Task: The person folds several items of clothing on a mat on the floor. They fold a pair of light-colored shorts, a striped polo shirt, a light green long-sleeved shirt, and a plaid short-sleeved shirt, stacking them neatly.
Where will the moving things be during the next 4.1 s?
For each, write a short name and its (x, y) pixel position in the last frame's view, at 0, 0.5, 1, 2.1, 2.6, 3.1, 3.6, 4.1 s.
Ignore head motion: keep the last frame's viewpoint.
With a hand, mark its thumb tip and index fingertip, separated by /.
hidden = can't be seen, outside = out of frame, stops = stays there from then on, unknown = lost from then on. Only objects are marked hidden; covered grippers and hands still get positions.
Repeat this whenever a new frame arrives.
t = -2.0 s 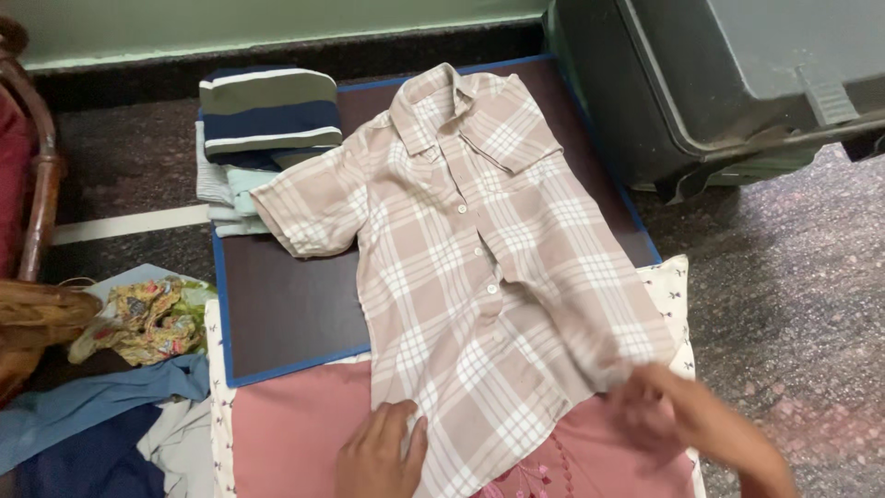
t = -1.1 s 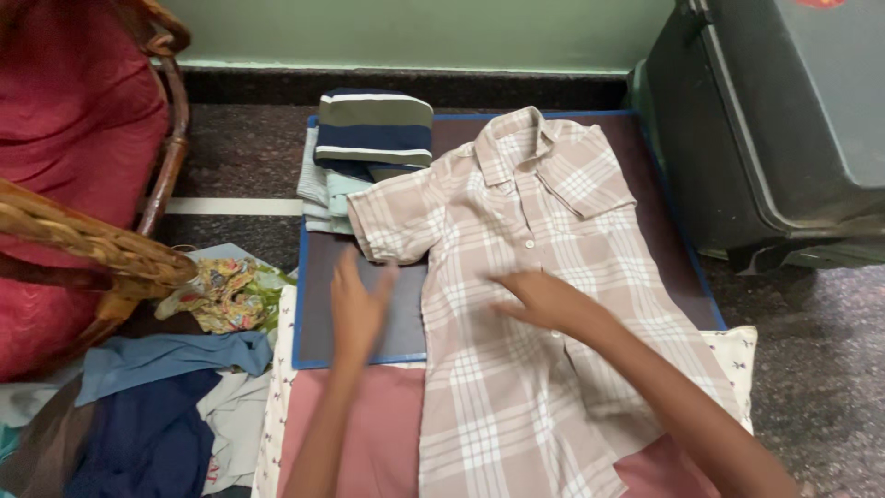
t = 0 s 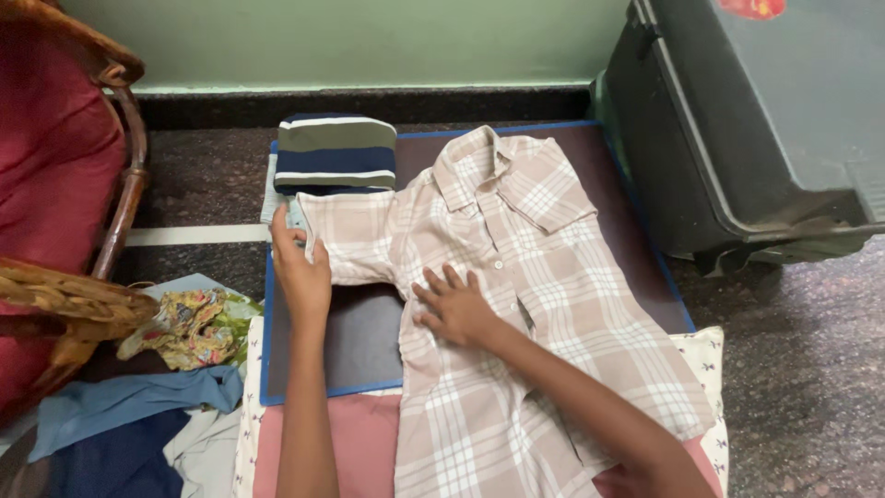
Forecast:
beige plaid short-sleeved shirt: (514, 311) (524, 315) (517, 320) (529, 321) (513, 302) (520, 308) (517, 317) (509, 304)
left hand: (322, 246)/(289, 207) (462, 254)/(450, 232) (385, 287)/(376, 278) (412, 332)/(399, 349) (405, 329)/(393, 338) (394, 296)/(389, 295) (470, 272)/(456, 252) (432, 262)/(427, 248)
right hand: (421, 322)/(417, 286) (490, 226)/(488, 216) (472, 274)/(483, 229) (454, 226)/(450, 208) (455, 185)/(446, 167) (438, 258)/(420, 242) (417, 194)/(412, 189) (465, 238)/(454, 228)

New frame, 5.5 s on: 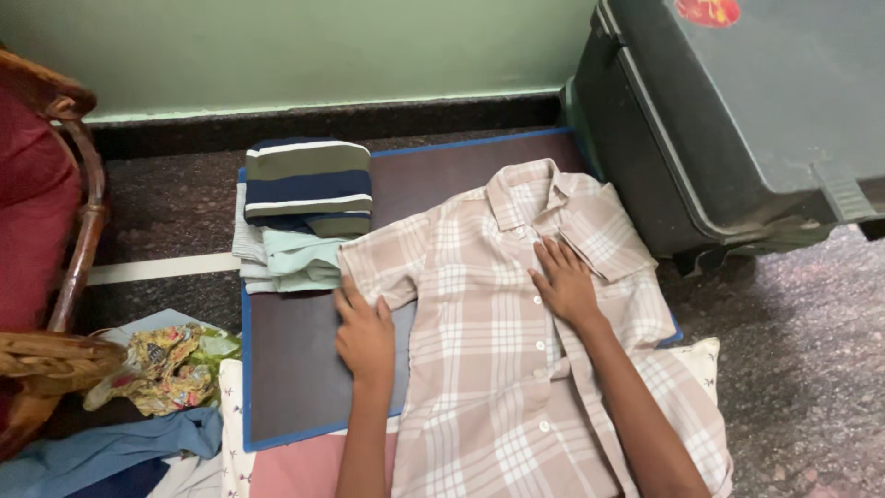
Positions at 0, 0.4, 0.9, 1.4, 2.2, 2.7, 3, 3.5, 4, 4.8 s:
beige plaid short-sleeved shirt: (536, 346) (543, 349) (519, 353) (519, 319) (518, 335) (532, 344) (525, 347) (525, 346) (524, 342) (528, 337)
left hand: (384, 300)/(348, 286) (374, 278)/(359, 279) (320, 247)/(314, 250) (322, 290)/(317, 285) (400, 223)/(402, 195) (418, 306)/(404, 294) (408, 306)/(397, 299) (400, 308)/(375, 284) (402, 314)/(395, 307) (425, 300)/(403, 285)
right hand: (534, 276)/(541, 247) (438, 352)/(428, 304) (450, 331)/(447, 294) (433, 232)/(440, 222) (460, 342)/(451, 307) (484, 306)/(470, 273) (432, 304)/(414, 272) (440, 283)/(415, 261) (443, 327)/(432, 301) (445, 249)/(452, 236)

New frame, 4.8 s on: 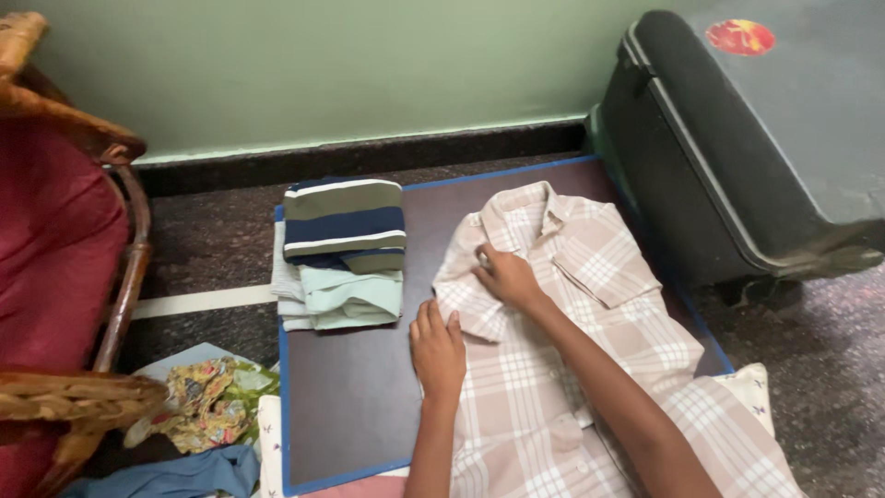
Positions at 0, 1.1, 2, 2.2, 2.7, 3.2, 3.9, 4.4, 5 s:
beige plaid short-sleeved shirt: (560, 353) (558, 336) (553, 347) (549, 353) (538, 332) (537, 330) (537, 334) (539, 334) (541, 344)
left hand: (456, 315)/(434, 300) (461, 328)/(441, 306) (454, 314)/(445, 292) (473, 316)/(475, 289) (458, 267)/(457, 248) (502, 313)/(499, 283) outside/(495, 457) outside/(423, 468) outside/(422, 497)
right hand: (475, 264)/(481, 252) (440, 242)/(425, 231) (529, 298)/(531, 270) (571, 292)/(572, 277) (587, 305)/(586, 277) (643, 462)/(638, 433) outside/(622, 485) (743, 492)/(733, 466) outside/(738, 468)

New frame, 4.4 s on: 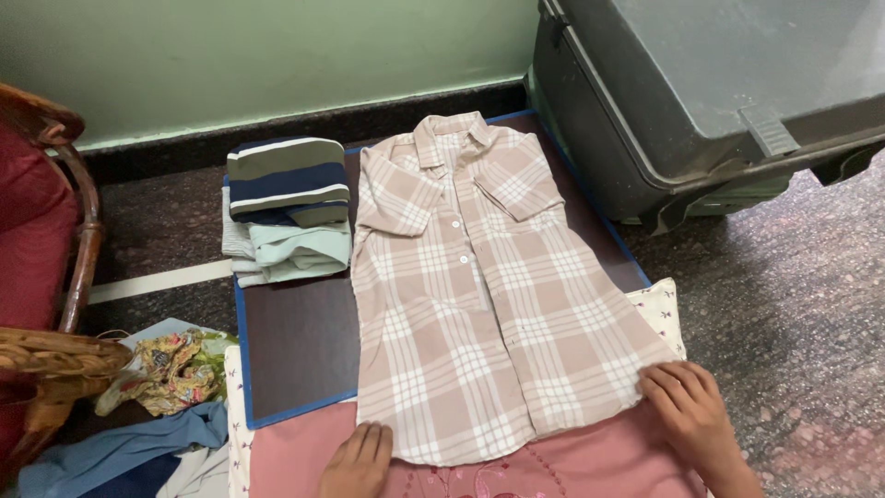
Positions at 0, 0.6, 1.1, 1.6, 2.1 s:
beige plaid short-sleeved shirt: (477, 288) (479, 297) (490, 300) (472, 298) (454, 303)
left hand: (378, 454)/(381, 425) (381, 469)/(379, 449) (525, 240)/(512, 235) (484, 193)/(478, 190) (441, 179)/(443, 197)
right hand: (655, 401)/(645, 380) (673, 413)/(653, 383) (553, 221)/(555, 227) (528, 291)/(519, 240) (593, 409)/(553, 362)

